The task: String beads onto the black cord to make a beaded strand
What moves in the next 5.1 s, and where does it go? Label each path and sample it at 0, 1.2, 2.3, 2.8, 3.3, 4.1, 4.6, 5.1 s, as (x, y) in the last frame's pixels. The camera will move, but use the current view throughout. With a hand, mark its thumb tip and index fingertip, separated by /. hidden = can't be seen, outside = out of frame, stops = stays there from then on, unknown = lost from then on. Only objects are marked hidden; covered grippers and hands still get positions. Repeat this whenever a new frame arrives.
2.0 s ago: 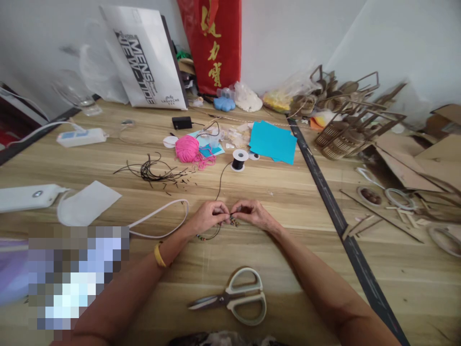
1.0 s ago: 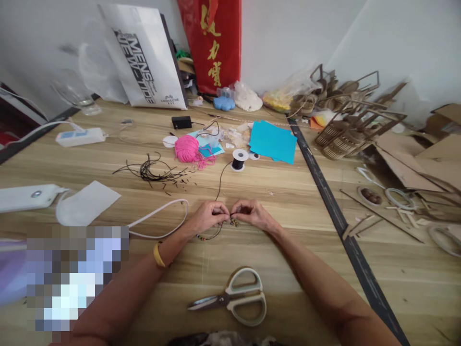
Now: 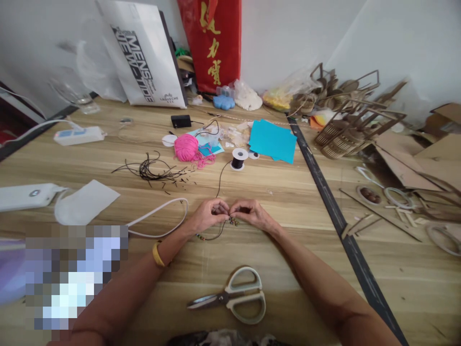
right hand: (231, 216)/(230, 217) (232, 215)/(231, 216) (232, 225)/(231, 225) (230, 222)/(230, 222) (232, 214)/(232, 213) stops

